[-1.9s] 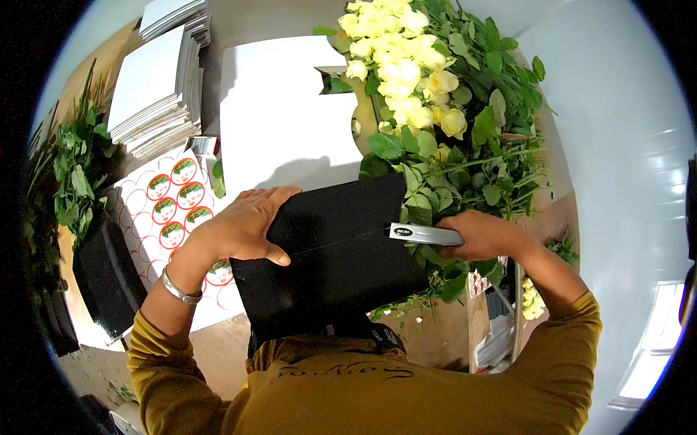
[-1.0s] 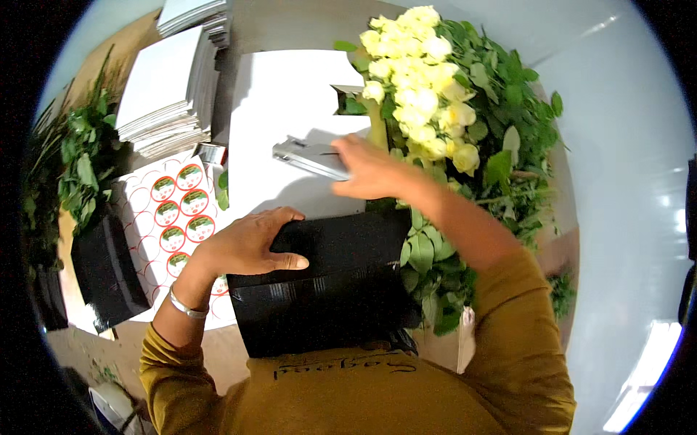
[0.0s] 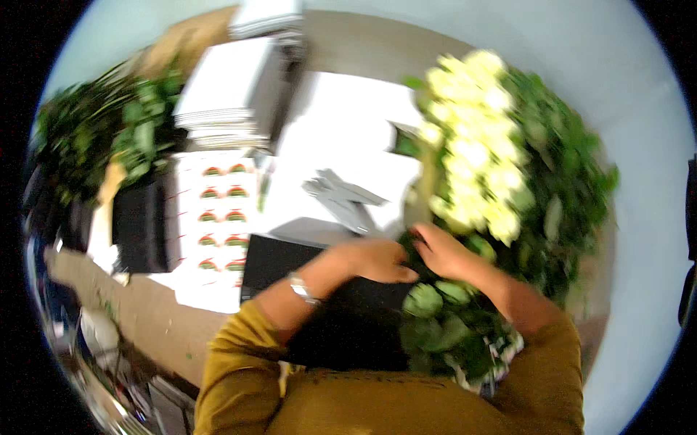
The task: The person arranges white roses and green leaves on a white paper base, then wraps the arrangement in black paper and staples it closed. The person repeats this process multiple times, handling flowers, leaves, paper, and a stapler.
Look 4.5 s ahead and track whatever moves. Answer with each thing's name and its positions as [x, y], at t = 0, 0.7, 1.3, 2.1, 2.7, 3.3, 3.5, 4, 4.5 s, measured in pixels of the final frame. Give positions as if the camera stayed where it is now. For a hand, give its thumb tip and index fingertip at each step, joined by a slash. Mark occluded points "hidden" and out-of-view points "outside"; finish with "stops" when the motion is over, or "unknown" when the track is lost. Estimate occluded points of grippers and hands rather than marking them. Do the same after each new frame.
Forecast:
silver plier stapler: [343, 201] [343, 201] [343, 201] [343, 201] [340, 190] [463, 277] [452, 278] [445, 272] [478, 382]
rose bunch wrapped in black paper: [348, 310] [396, 275] [376, 272] [363, 309] [340, 308] [343, 310] [342, 311] [343, 306] [344, 300]
left hand: [417, 281]/[394, 270] [443, 252]/[438, 243] [435, 250]/[432, 242] [422, 265]/[410, 258] [409, 270]/[391, 266] [403, 271]/[390, 267] [403, 271]/[391, 267] [401, 270]/[388, 267] [400, 251]/[379, 253]
right hand: [415, 243]/[413, 234] [425, 239]/[418, 242] [435, 250]/[427, 250] [428, 265]/[432, 264] [350, 218]/[362, 180] [492, 293]/[471, 258] [486, 291]/[462, 258] [467, 285]/[465, 262] [447, 408]/[449, 376]

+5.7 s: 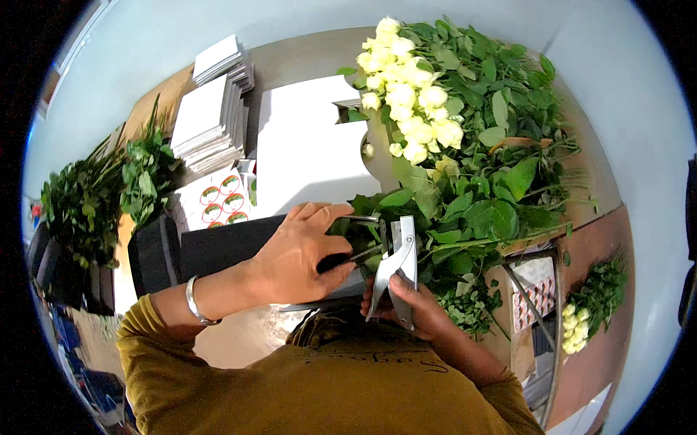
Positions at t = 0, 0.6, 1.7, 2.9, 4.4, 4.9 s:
silver plier stapler: [395, 272] [437, 234] [466, 308] [194, 227] hidden hidden
rose bunch wrapped in black paper: [267, 250] [278, 258] [280, 255] [139, 261] stops
left hand: [346, 268]/[343, 257] [346, 250]/[343, 245] [347, 264]/[344, 225] [128, 287]/[129, 261] [120, 266]/[136, 260] [121, 266]/[137, 265]
right hand: [395, 277]/[370, 281] [476, 255]/[460, 209] [462, 341]/[458, 308] [189, 268]/[192, 240] [151, 239]/[164, 241] [145, 248]/[165, 239]

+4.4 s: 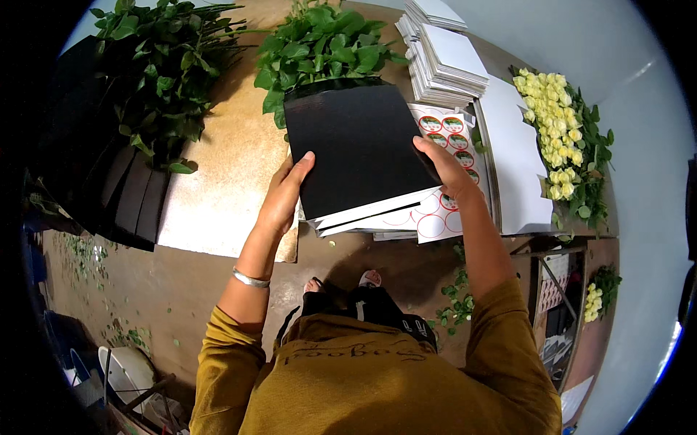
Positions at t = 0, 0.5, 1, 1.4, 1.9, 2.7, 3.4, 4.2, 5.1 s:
silver plier stapler: hidden hidden hidden [446, 165] [446, 165] [446, 165] [448, 173] [421, 226] [343, 245]
left hand: [309, 152]/[315, 157] [308, 155]/[313, 163] [309, 160]/[313, 168] [308, 161]/[311, 169] [312, 161]/[314, 168] [346, 228]/[374, 172] [332, 219]/[372, 173] [344, 208]/[381, 170] [366, 199]/[367, 161]
right hand: [419, 135]/[407, 145] [413, 142]/[406, 144] [405, 142]/[409, 142] [406, 145]/[412, 146] [410, 144]/[417, 149] [402, 148]/[410, 149] [452, 199]/[446, 189] [408, 243]/[412, 250] [334, 263]/[351, 256]

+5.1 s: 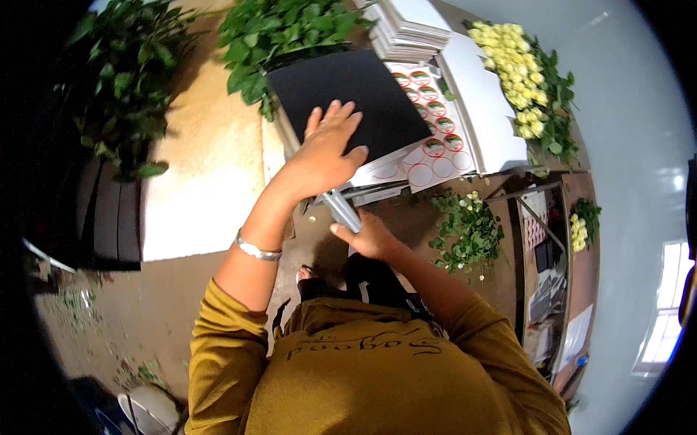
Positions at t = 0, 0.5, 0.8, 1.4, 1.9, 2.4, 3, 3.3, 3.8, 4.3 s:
silver plier stapler: [340, 208] [449, 152] [436, 115] [434, 113] [441, 112] stops
rose bunch wrapped in black paper: [343, 100] [336, 102] [271, 107] [264, 108] stops
sheet of oval stickers: [430, 128] [430, 128] [430, 128] [427, 116] [426, 119] [422, 122] [415, 111] stops
red-rimmed oval sticker: [433, 147] [433, 147] [433, 147] [433, 147] [437, 145] [434, 147] [438, 130] [425, 122] [252, 107] [259, 139]
left hand: [363, 151]/[355, 115] [338, 178]/[353, 117] [259, 189]/[283, 129] [410, 144]/[402, 157] [430, 163]/[423, 159] [428, 162]/[426, 159] [429, 136]/[416, 135] [412, 126]/[415, 134] [231, 104]/[232, 128] [236, 139]/[226, 149]
right hand: [335, 229]/[348, 219] [441, 174]/[443, 173] [430, 134]/[445, 119] [428, 134]/[445, 113] [434, 156]/[433, 153] [432, 160]/[435, 157] [446, 139]/[447, 130] [432, 122]/[435, 114] [279, 94]/[290, 89] [290, 122]/[299, 112]

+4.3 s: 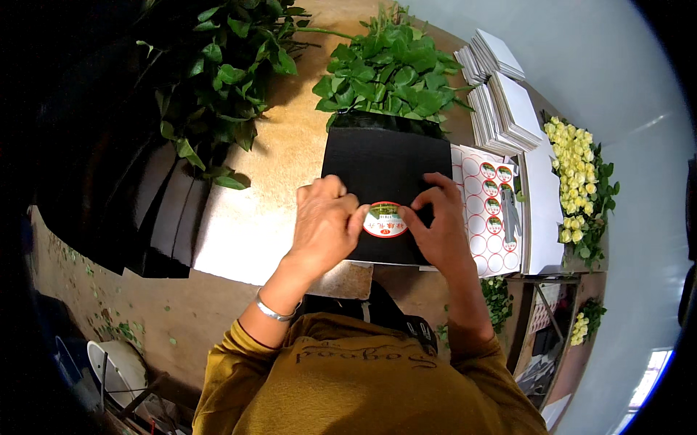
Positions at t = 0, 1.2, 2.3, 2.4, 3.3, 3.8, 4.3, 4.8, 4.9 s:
rose bunch wrapped in black paper: [387, 179] [486, 128] [423, 201] [442, 213] [259, 232] [219, 237] [264, 209] stops
rose bunch wrapped in black paper: hidden [461, 220] hidden hidden hidden [275, 254] [350, 272] hidden hidden
red-rimmed oval sticker: [384, 220] hidden [441, 257] [458, 279] [241, 277] [205, 293] [268, 330] hidden hidden
left hand: [360, 209]/[346, 215] [408, 81]/[398, 80] [362, 155]/[377, 146] [391, 164]/[395, 150] [182, 219]/[184, 209] [217, 292]/[189, 253] [410, 281]/[403, 251] [515, 260]/[513, 250] [516, 245]/[513, 231]
right hand: [413, 210]/[425, 205] [491, 160]/[477, 159] [499, 182]/[482, 176] [504, 199]/[487, 192] [304, 165]/[295, 168] [316, 187]/[313, 187] [460, 312]/[448, 307] [554, 293]/[548, 286] [573, 290]/[568, 283]

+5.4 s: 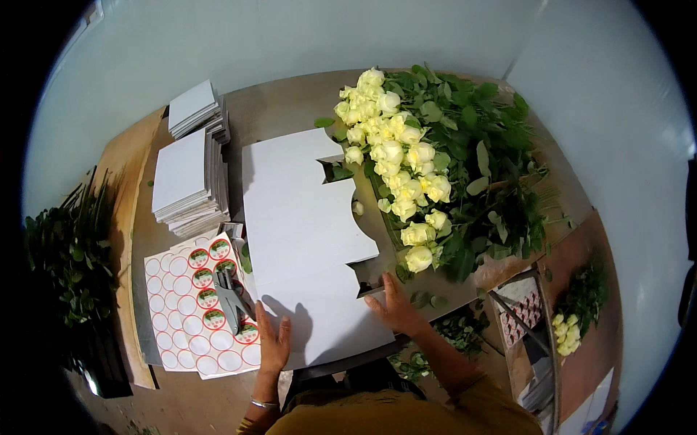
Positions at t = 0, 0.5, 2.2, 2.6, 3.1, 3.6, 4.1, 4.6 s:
white die-cut wrapping sheet: [308, 250] [310, 259] [316, 282] [309, 276] [316, 282] stops
single pale yellow rose: hidden hidden hidden hidden hidden [395, 104] [432, 116] [418, 177]
left hand: [284, 319]/[259, 303] [263, 318]/[250, 299] [333, 339]/[322, 289] [335, 337]/[319, 292] [338, 332]/[325, 288] [333, 339]/[321, 294] [330, 344]/[317, 298] [316, 331]/[314, 295]
right hand: [370, 297]/[387, 274] [386, 287]/[392, 269] [357, 305]/[354, 304] [252, 185]/[252, 179] [211, 198]/[202, 182] [427, 97]/[429, 94] [436, 130]/[423, 105] [458, 181]/[442, 143]

